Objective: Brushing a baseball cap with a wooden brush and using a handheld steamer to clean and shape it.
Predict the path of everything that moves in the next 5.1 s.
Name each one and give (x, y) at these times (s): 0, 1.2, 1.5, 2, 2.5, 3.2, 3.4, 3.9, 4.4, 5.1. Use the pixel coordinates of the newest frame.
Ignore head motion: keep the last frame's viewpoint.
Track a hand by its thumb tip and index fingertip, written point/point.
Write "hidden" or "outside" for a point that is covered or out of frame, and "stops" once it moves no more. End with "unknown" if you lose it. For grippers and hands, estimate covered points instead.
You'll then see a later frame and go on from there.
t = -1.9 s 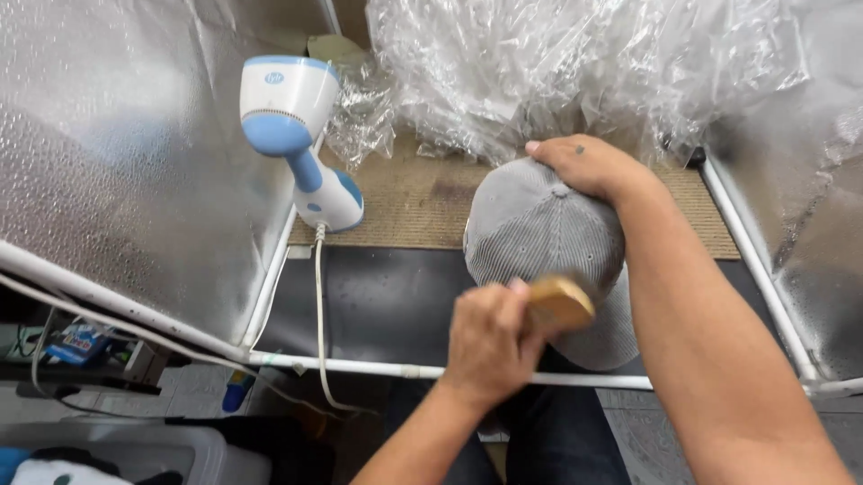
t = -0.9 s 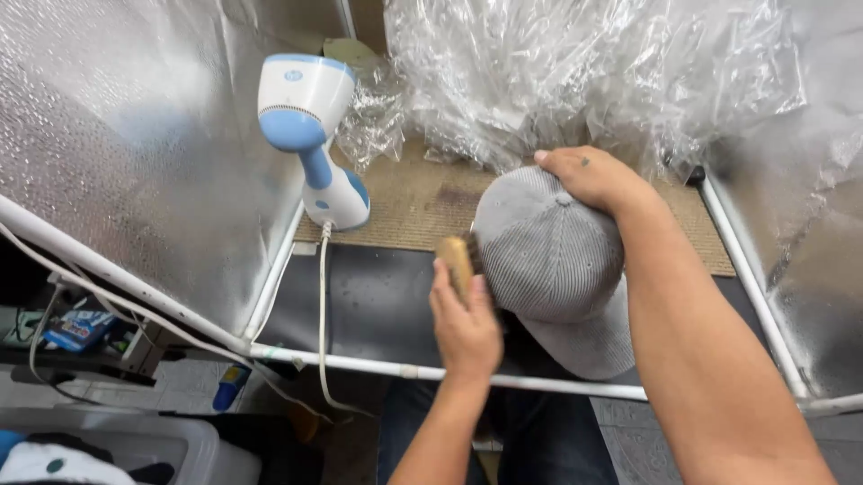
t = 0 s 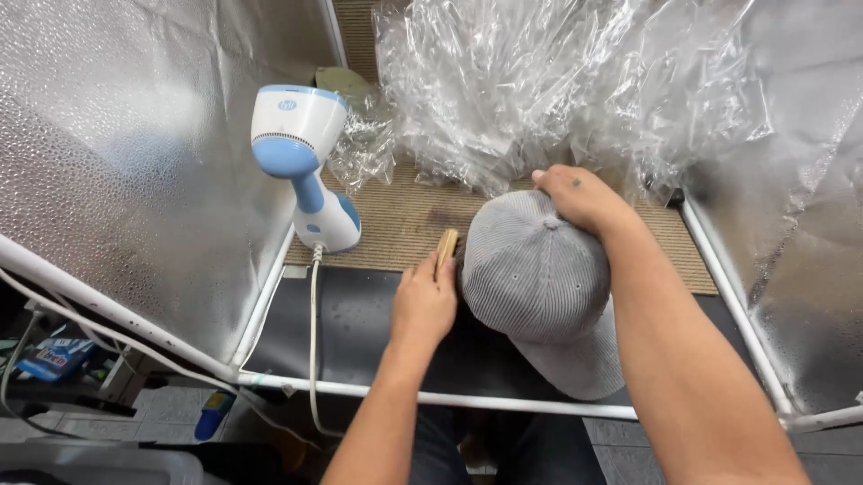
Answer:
wooden brush: (448, 256) (488, 177) (510, 179) (474, 258) (562, 323) (465, 314) (586, 223) (607, 268) (586, 256) (543, 234)
gray corduroy baseball cap: (541, 286) (545, 284) (542, 288) (517, 293) (513, 291) stops
left hand: (453, 260)/(438, 255) (489, 187)/(475, 176) (515, 177)/(497, 197) (495, 290)/(445, 243) (548, 395)/(487, 330) (471, 339)/(465, 317) (466, 342)/(455, 315) (469, 343)/(436, 308) (495, 230)/(481, 202) (487, 233)/(475, 206)
right hand: (538, 176)/(535, 198) (546, 311)/(588, 252) (547, 315)/(594, 253) (537, 331)/(596, 288) (558, 356)/(593, 294) (467, 345)/(460, 310) (591, 243)/(603, 209) (612, 272)/(618, 255) (587, 259)/(588, 247) (554, 258)/(550, 247)

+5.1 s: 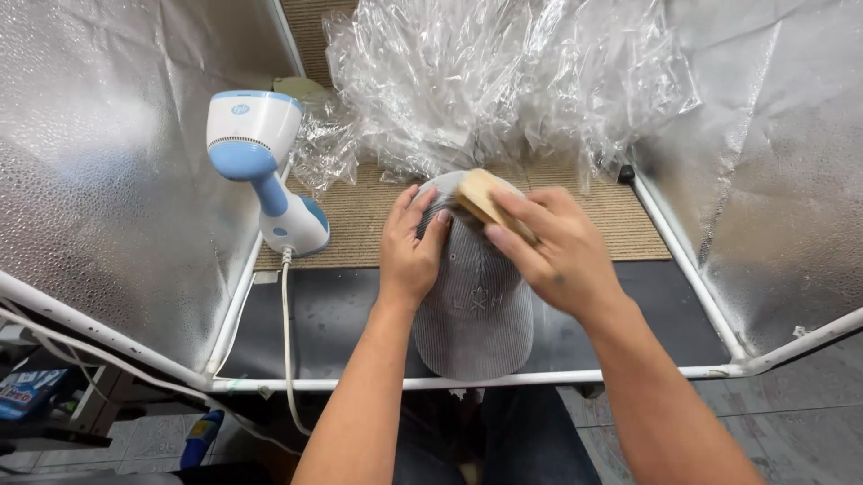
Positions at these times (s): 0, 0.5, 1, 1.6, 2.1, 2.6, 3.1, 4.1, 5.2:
wooden brush: (494, 206) (494, 215) (426, 331) (514, 342) (499, 370) (488, 360) (446, 350) (536, 193) (551, 248)
left hand: (445, 213)/(433, 191) (458, 191)/(435, 190) (456, 188)/(447, 171) stops
right hand: (506, 228)/(501, 217) (490, 247)/(492, 239) (426, 354)/(422, 330) (521, 374)/(528, 332) (509, 387)/(501, 348) (492, 382)/(497, 347) (457, 372)/(448, 341) (534, 221)/(555, 192) (541, 279)/(572, 246)

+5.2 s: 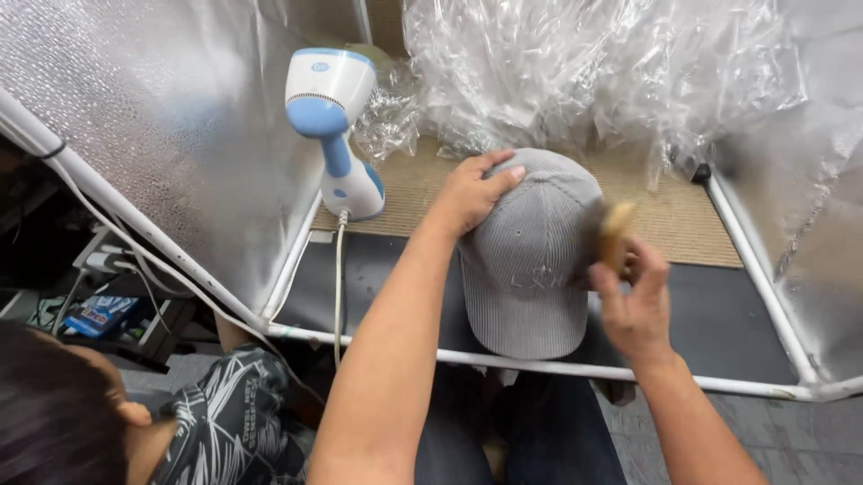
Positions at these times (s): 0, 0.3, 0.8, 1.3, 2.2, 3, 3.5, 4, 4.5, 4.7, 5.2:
wooden brush: (614, 240) (575, 258) (609, 194) (639, 197) (493, 198) (541, 207) (498, 247) (437, 221) (439, 218) (514, 199) (505, 190)
left hand: (523, 170)/(512, 152) (524, 169)/(512, 153) (522, 170)/(511, 154) (481, 161)/(467, 145) (522, 214)/(453, 174) (542, 234)/(537, 193) (510, 267)/(482, 220) (458, 235)/(410, 205) (449, 219)/(423, 211) (525, 226)/(499, 178) (518, 219)/(490, 176)
right hand: (599, 270)/(637, 239) (564, 286)/(599, 248) (608, 194)/(616, 190) (650, 188)/(657, 173) (576, 264)/(557, 236) (573, 155)/(557, 160) (570, 156)/(559, 161) (569, 155)/(557, 162) (565, 158)/(554, 162) (569, 155)/(558, 160) (563, 161)/(553, 169)

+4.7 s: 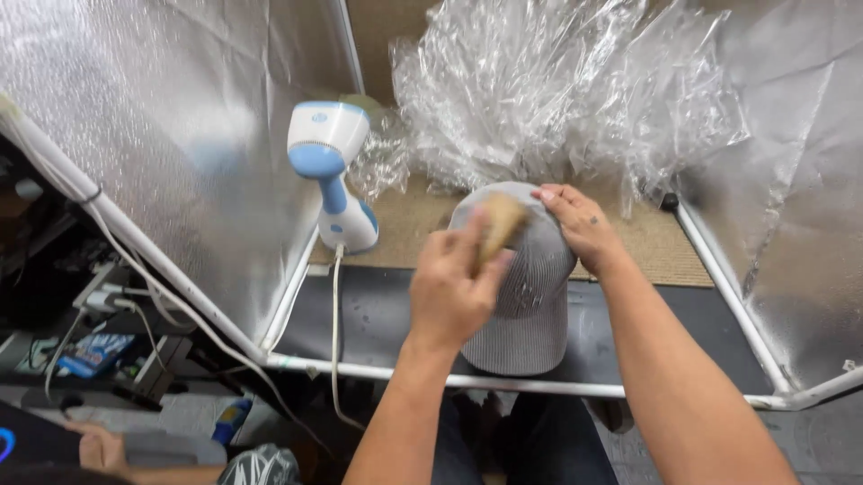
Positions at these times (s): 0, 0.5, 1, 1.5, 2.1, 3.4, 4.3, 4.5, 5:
wooden brush: (496, 229) (487, 222) (458, 200) (456, 198) (427, 241) (440, 222) (533, 198) (540, 197) (498, 204)
left hand: (507, 253)/(482, 211) (501, 247)/(474, 209) (467, 210)/(443, 191) (470, 202)/(451, 181) (433, 246)/(418, 244) (444, 232)/(429, 226) (496, 293)/(435, 271) (473, 302)/(446, 284) (542, 286)/(508, 252)
right hand: (545, 189)/(537, 193) (540, 195)/(532, 202) (544, 193)/(536, 197) (546, 189)/(537, 193) (543, 188)/(535, 194) (542, 192)/(532, 195) (539, 202)/(545, 188) (546, 193)/(555, 190) (512, 222)/(505, 197)

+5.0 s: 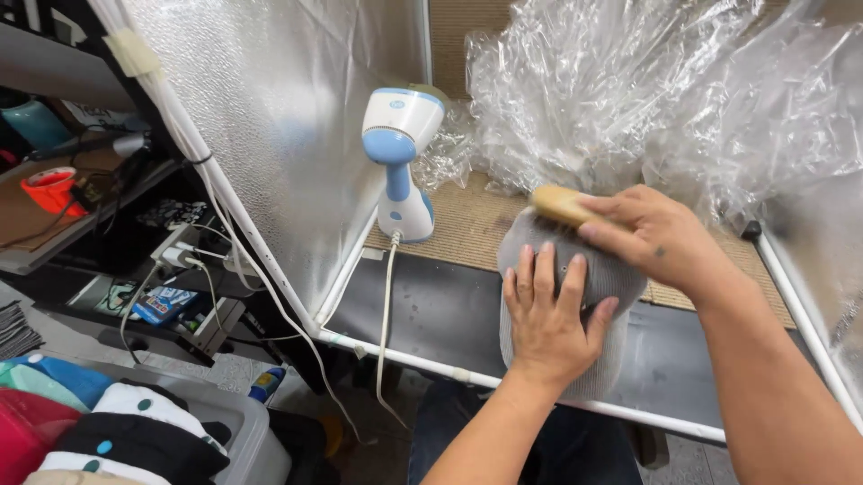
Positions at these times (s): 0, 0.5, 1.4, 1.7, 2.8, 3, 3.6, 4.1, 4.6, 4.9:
wooden brush: (573, 210) (574, 194) (542, 212) (600, 176) (664, 285) (665, 290) (606, 212) (618, 195) (627, 203) (642, 231)
right hand: (587, 230)/(580, 204) (582, 199)/(582, 188) (547, 219)/(551, 210) (601, 187)/(601, 176) (680, 279)/(672, 280) (679, 284)/(673, 284) (614, 235)/(622, 213) (622, 188)/(623, 196) (630, 198)/(630, 207) (647, 232)/(644, 239)

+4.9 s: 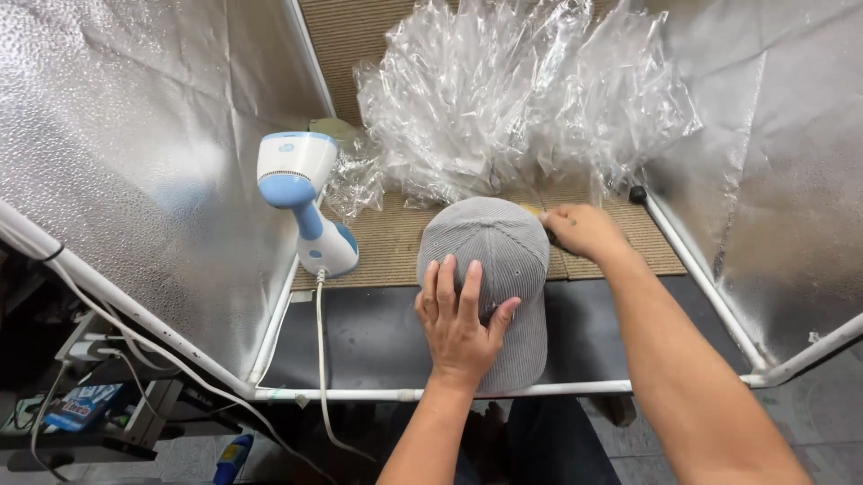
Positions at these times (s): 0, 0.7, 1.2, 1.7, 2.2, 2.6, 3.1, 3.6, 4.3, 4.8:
wooden brush: (542, 218) (468, 198) (559, 245) (563, 270) (481, 215) (467, 252) (495, 245) (493, 228) (475, 255) (512, 177)
left hand: (519, 304)/(476, 265) (520, 306)/(476, 265) (521, 302)/(474, 261) (518, 306)/(471, 266) (482, 237)/(471, 209) (468, 283)/(447, 249) (500, 273)/(482, 234) (498, 251)/(478, 222) (467, 275)/(427, 228) (505, 304)/(449, 256)
right hand: (544, 219)/(547, 225) (478, 198)/(467, 196) (568, 243)/(569, 241) (563, 270)/(567, 268) (510, 266)/(549, 191) (521, 245)/(525, 227) (534, 244)/(531, 227) (535, 241)/(529, 228) (498, 278)/(490, 245) (520, 178)/(519, 176)

